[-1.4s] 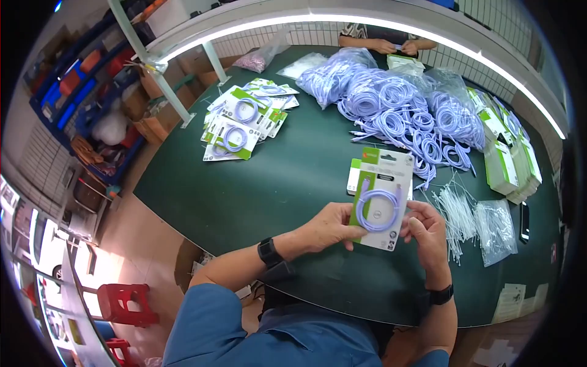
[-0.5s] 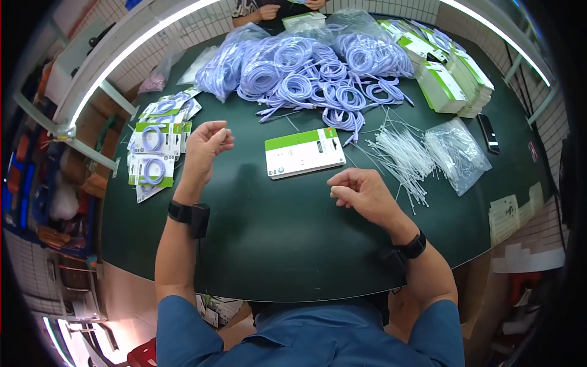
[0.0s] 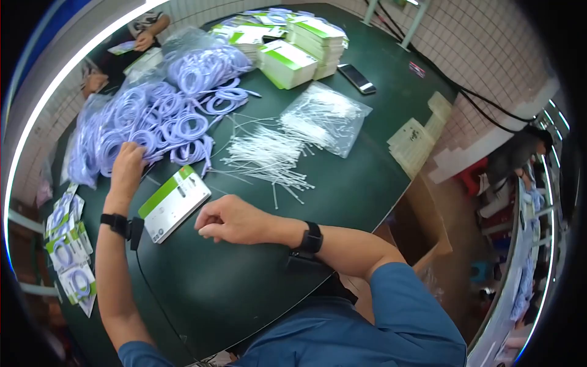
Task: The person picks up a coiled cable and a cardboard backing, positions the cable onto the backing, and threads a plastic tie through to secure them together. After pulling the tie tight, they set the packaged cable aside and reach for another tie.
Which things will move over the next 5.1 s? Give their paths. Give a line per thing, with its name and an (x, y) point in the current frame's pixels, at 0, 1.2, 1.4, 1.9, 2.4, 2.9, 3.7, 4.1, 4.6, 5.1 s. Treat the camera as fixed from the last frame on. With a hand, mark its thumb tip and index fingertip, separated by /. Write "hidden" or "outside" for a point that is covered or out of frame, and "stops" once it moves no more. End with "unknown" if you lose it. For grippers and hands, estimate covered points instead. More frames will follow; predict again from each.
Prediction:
coiled purple cable: (131, 147) (174, 216) (177, 216) (206, 224) (176, 206) (188, 194) (180, 241) (184, 243) stops
left hand: (143, 164)/(144, 151) (160, 228)/(170, 217) (166, 227)/(176, 216) (206, 250)/(197, 230) (189, 239)/(190, 219) (164, 218)/(165, 198) (144, 221)/(161, 206) (174, 221)/(179, 216) (180, 229)/(180, 224) (186, 231)/(182, 229)
right hand: (204, 232)/(202, 231) (192, 232)/(184, 215) (193, 230)/(187, 217) (195, 227)/(190, 235) (196, 214)/(183, 211) (208, 184)/(193, 184) (190, 237)/(185, 243) (191, 238)/(198, 249) stops

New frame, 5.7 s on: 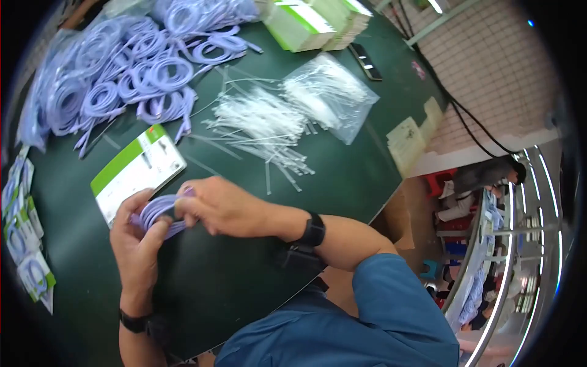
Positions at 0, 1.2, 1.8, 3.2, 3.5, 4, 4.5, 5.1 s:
coiled purple cable: (163, 216) (163, 226) (166, 228) (165, 233) (163, 227) (157, 230) (164, 237) (165, 238)
left hand: (161, 218)/(151, 192) (159, 217)/(156, 207) (162, 216)/(164, 205) (127, 204)/(146, 216) (127, 209)/(148, 211) (127, 223)/(128, 198) (160, 225)/(159, 215) (144, 218)/(157, 209)
right hand: (178, 202)/(183, 215) (176, 215)/(164, 212) (173, 211)/(178, 222) (175, 216)/(177, 225) (175, 209)/(177, 221) (171, 222)/(171, 228) (172, 229)/(176, 236) (169, 229)/(173, 243)

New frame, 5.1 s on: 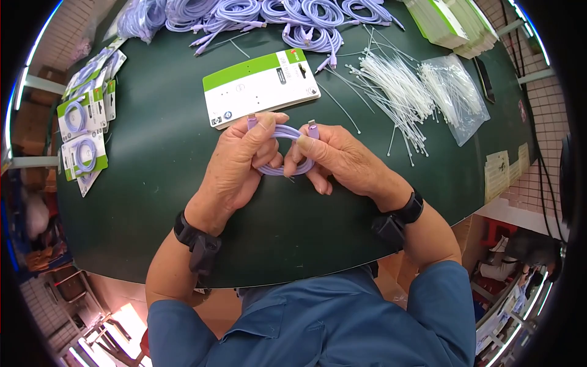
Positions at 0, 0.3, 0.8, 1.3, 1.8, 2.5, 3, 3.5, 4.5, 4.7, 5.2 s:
coiled purple cable: (283, 150) (277, 148) (284, 155) (284, 159) (273, 155) (321, 101) (308, 117) (288, 104) (309, 142) (283, 163) (293, 151)
left hand: (274, 121)/(286, 120) (267, 123)/(276, 123) (287, 148)/(292, 131) (276, 150)/(279, 134) (275, 142)/(266, 104) (347, 158)/(362, 94) (321, 159)/(323, 143) (302, 159)/(309, 148) (296, 174)/(319, 162) (270, 197)/(294, 188) (285, 181)/(298, 171)
right hand: (295, 142)/(287, 160) (292, 142)/(280, 142) (298, 144)/(306, 166) (296, 159)/(302, 170) (291, 158)/(297, 168) (343, 107)/(330, 95) (337, 122)/(327, 89) (329, 137)/(323, 95) (330, 172)/(335, 153) (312, 197)/(314, 179) (316, 187)/(314, 170)

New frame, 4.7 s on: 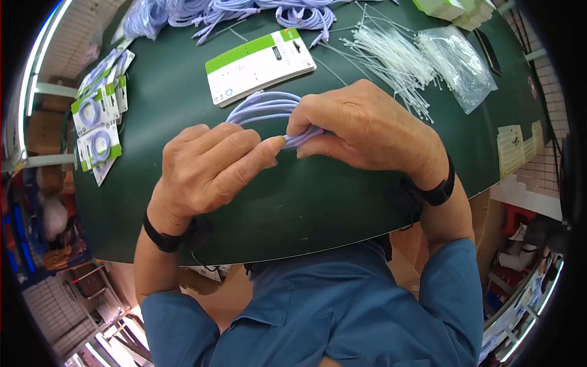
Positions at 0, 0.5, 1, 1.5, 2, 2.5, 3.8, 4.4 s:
coiled purple cable: (271, 120) (280, 109) (284, 79) (308, 41) (332, 23) (348, 12) (258, 111) (275, 93)
green and white cardboard backing: (260, 66) (260, 66) (260, 66) (260, 66) (268, 59) (262, 41) (257, 142) (272, 99)
left hand: (262, 156)/(279, 140) (277, 141)/(284, 125) (268, 121)/(286, 112) (252, 78)/(236, 39) (254, 94)/(247, 42) (225, 52)/(229, 38) (246, 149)/(265, 141) (274, 128)/(276, 101)
right hand: (304, 155)/(302, 134) (307, 144)/(302, 126) (316, 120)/(305, 109) (329, 82)/(323, 73) (340, 57)/(341, 45) (353, 51)/(358, 35) (285, 138)/(284, 129) (298, 126)/(292, 113)

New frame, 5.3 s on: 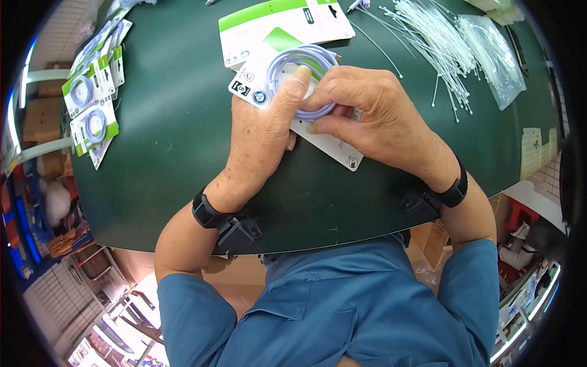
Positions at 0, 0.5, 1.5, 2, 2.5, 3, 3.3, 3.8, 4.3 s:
coiled purple cable: (305, 83) (303, 82) (257, 55) (281, 93) (410, 194) (429, 222) (430, 222) stops
green and white cardboard backing: (298, 99) (297, 96) (272, 65) (291, 91) (359, 187) (367, 210) (364, 211) (365, 215) (363, 217)
white plastic zip tie: (379, 48) (379, 48) (370, 44) (388, 21) (385, 46) (370, 70) (374, 105) (395, 119) (393, 141)
left hand: (301, 71)/(301, 66) (289, 86)/(293, 70) (249, 57)/(252, 34) (260, 93)/(259, 62) (331, 189)/(354, 177) (336, 209)/(368, 205) (335, 213)/(366, 207) stops
right hand: (320, 127)/(308, 108) (314, 129)/(305, 109) (381, 49)/(391, 46) (408, 23)/(406, 24) (404, 33)/(400, 32) (391, 87)/(370, 70) (375, 116)/(364, 90) (373, 150)/(379, 121) (358, 175)/(364, 153)

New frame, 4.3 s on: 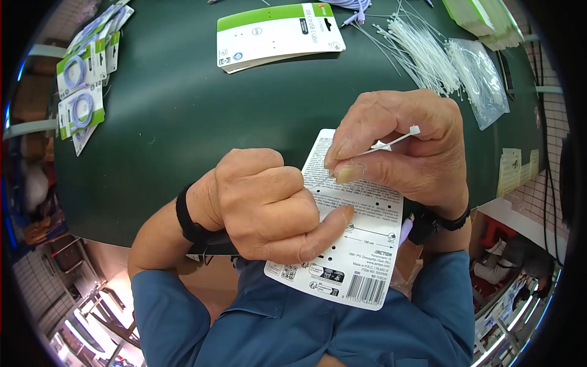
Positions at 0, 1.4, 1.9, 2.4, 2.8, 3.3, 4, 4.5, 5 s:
coiled purple cable: (405, 230) (289, 28) (323, 28) (313, 30) (321, 28) (344, 29) (351, 27) (334, 24) (340, 21)
green and white cardboard backing: (339, 220) (310, 39) (335, 34) (318, 33) (310, 26) (322, 27) (343, 22) (331, 21) (337, 18)
white plastic zip tie: (371, 150) (284, 104) (319, 103) (326, 123) (335, 108) (333, 108) (330, 115) (325, 116) (318, 126)
left hand: (310, 214)/(343, 212) (281, 23)/(276, 2) (314, 32)/(304, 18) (305, 34)/(298, 19) (311, 35)/(308, 16) (321, 43)/(315, 28) (336, 38)/outside (309, 27)/outside (327, 24)/outside
right hand: (337, 178)/(345, 157) (348, 110)/(354, 100) (338, 99)/(329, 88) (326, 114)/(318, 106) (328, 86)/(325, 79) (330, 86)/(332, 79) (338, 98)/(341, 89) (325, 112)/(338, 105) (315, 129)/(328, 122)

